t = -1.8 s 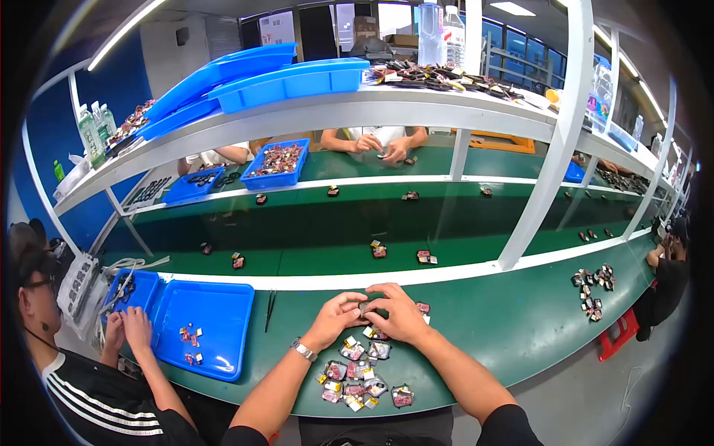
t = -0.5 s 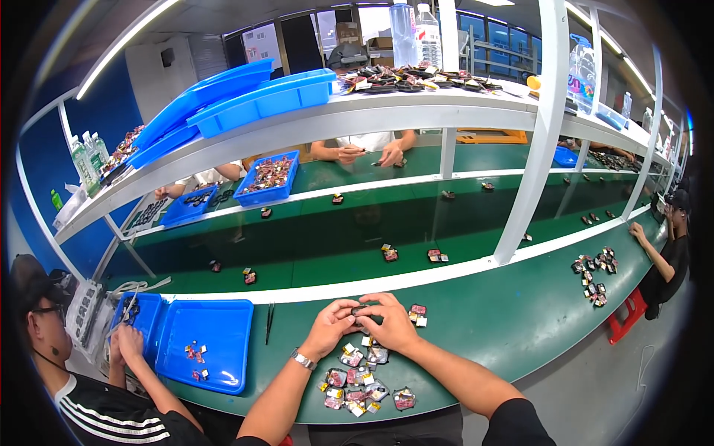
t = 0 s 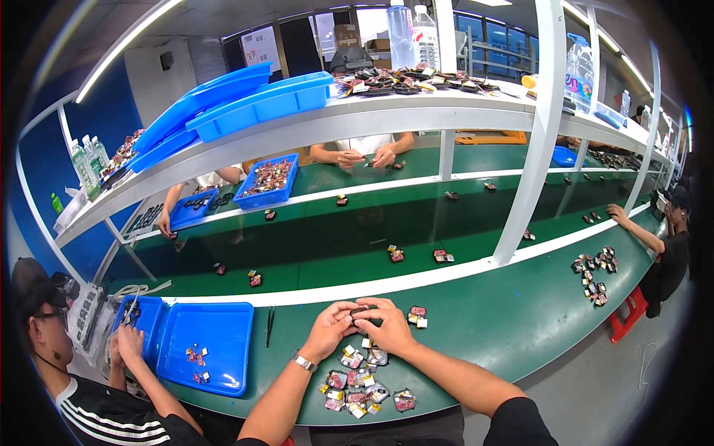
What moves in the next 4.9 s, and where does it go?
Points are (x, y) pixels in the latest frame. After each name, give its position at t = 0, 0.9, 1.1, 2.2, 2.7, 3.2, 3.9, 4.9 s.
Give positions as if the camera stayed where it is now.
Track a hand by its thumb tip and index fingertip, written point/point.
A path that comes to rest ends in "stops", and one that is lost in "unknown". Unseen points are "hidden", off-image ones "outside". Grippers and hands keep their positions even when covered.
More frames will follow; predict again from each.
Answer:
small black electronic module with red board: (358, 314) (365, 309) (358, 310) (352, 316) (357, 313) (369, 304) (431, 255) (431, 255)
small black electronic module with red board: (396, 254) (396, 254) (396, 254) (396, 254) (396, 254) (396, 254) (446, 245) (319, 321)
right hand: (360, 323)/(356, 316) (359, 324)/(354, 316) (359, 323)/(354, 313) (363, 318)/(362, 312) (361, 321)/(361, 315) (356, 313)/(359, 299) (441, 256)/(458, 239) (361, 316)/(356, 303)

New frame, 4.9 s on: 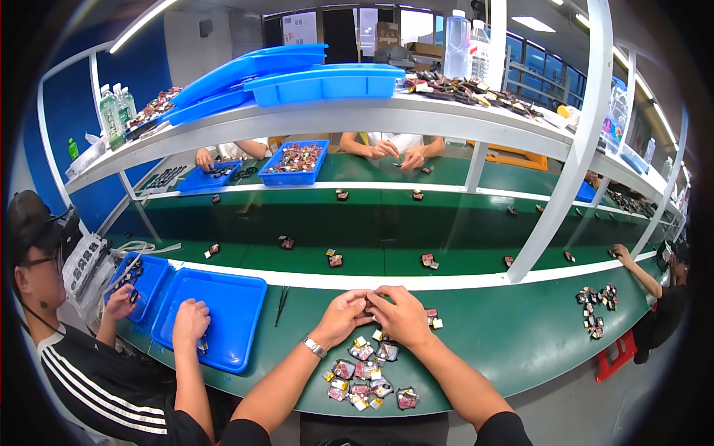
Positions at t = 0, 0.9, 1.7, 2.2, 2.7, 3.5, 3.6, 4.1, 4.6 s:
small black electronic module with red board: (369, 304) (382, 301) (392, 305) (394, 301) (387, 303) (381, 304) (381, 303) (386, 303) (423, 261)
right hand: (377, 310)/(374, 296) (377, 313)/(377, 309) (372, 315)/(371, 307) (371, 314)/(367, 305) (373, 309)/(373, 302) (372, 308)/(372, 301) (373, 307)/(373, 301) (375, 306)/(375, 298) (428, 255)/(429, 252)

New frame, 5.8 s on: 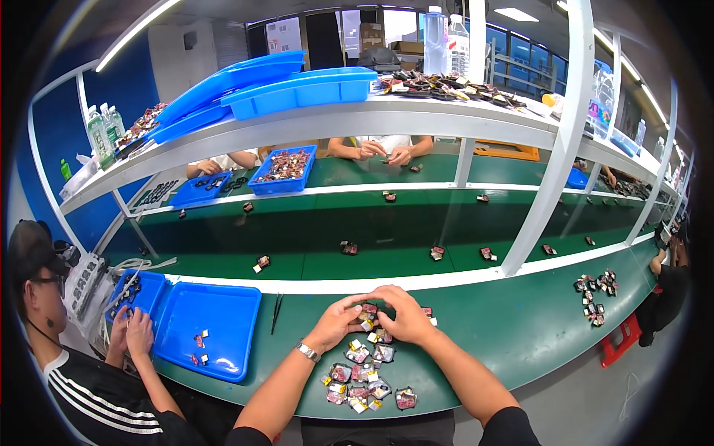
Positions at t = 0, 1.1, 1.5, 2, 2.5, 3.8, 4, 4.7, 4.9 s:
right hand: (377, 316)/(371, 296) (374, 320)/(370, 312) (371, 319)/(370, 314) (366, 320)/(365, 314) (365, 317)/(363, 311) (365, 316)/(365, 308) (365, 315)/(366, 307) (368, 308)/(369, 300) (370, 309)/(370, 301)

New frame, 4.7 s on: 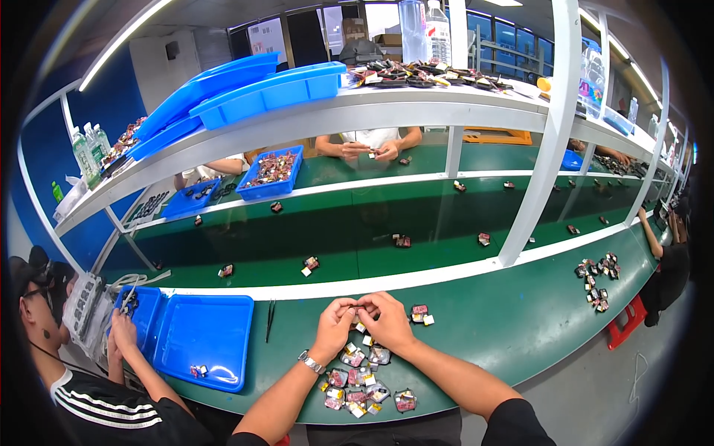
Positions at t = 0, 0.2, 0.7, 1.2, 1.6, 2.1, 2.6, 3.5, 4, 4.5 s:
small black electronic module with red board: (359, 310) (362, 310) (385, 260) (397, 258) stops
small black electronic module with red board: (402, 241) (402, 241) (402, 241) (415, 238) (419, 242) (419, 257) (369, 324) (366, 314) stops
left hand: (353, 311)/(356, 304) (357, 314)/(359, 304) (346, 304)/(347, 293) (354, 308)/(358, 300) (353, 307)/(356, 300) (349, 307)/(353, 301) (361, 316)/(371, 309) (360, 320)/(368, 304) stops
right hand: (362, 309)/(363, 302) (365, 310)/(365, 302) (384, 255)/(389, 253) (426, 240)/(435, 239) (431, 243)/(437, 243) (421, 254)/(424, 251) (371, 316)/(370, 305) (371, 320)/(370, 315) (369, 323)/(367, 318) (368, 323)/(363, 317)

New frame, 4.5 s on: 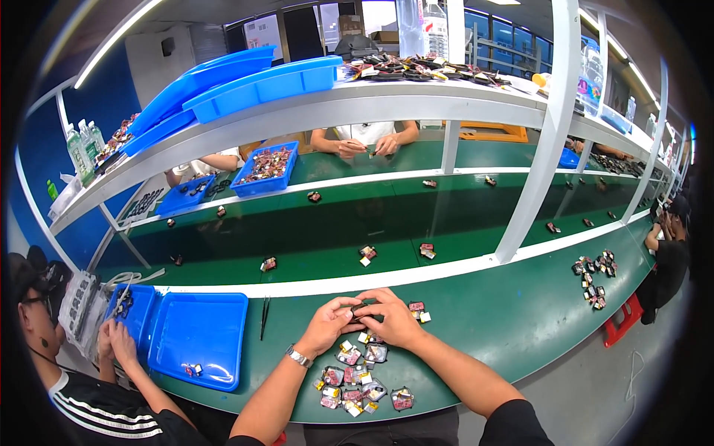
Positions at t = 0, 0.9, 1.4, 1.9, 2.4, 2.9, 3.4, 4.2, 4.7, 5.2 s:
small black electronic module with red board: (357, 312) (357, 309) (356, 309) (351, 308) (357, 307) (357, 308) (362, 303) (394, 256) stops
small black electronic module with red board: (368, 254) (368, 254) (368, 254) (368, 254) (368, 254) (368, 254) (368, 254) (382, 268) (389, 274) (351, 313)
right hand: (364, 320)/(359, 314) (362, 319)/(356, 312) (359, 320)/(353, 309) (362, 315)/(358, 306) (360, 316)/(358, 303) (356, 319)/(355, 310) (363, 314)/(364, 310) (400, 247)/(415, 226) (394, 283)/(395, 249) (366, 318)/(363, 299)

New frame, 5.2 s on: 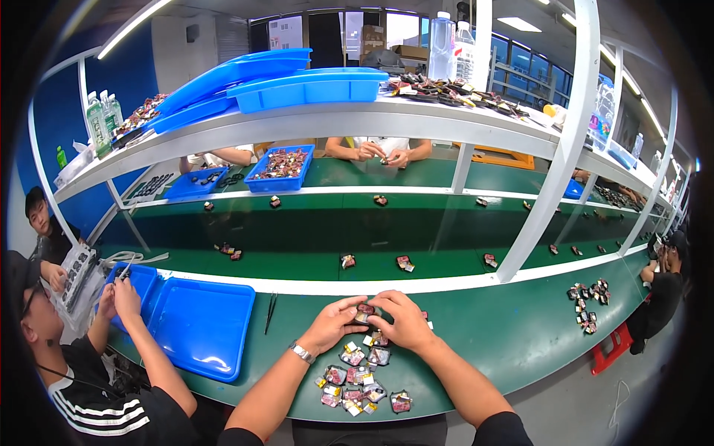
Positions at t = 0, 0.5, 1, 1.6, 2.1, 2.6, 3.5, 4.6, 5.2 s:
small black electronic module with red board: (365, 313) (368, 310) (365, 309) (371, 309) (374, 309) (380, 311) (380, 317) (381, 309) (380, 305)
left hand: (355, 308)/(366, 301) (359, 316)/(363, 303) (353, 312)/(359, 299) (359, 314)/(365, 302) (360, 317)/(367, 304) (362, 321)/(367, 308) (360, 318)/(363, 315) (355, 316)/(360, 309) (353, 312)/(358, 303)
right hand: (372, 321)/(371, 303) (370, 314)/(370, 305) (371, 317)/(368, 309) (372, 320)/(370, 311) (372, 321)/(371, 315) (372, 325)/(368, 320) (369, 323)/(365, 319) (366, 323)/(363, 315) (364, 322)/(360, 314)

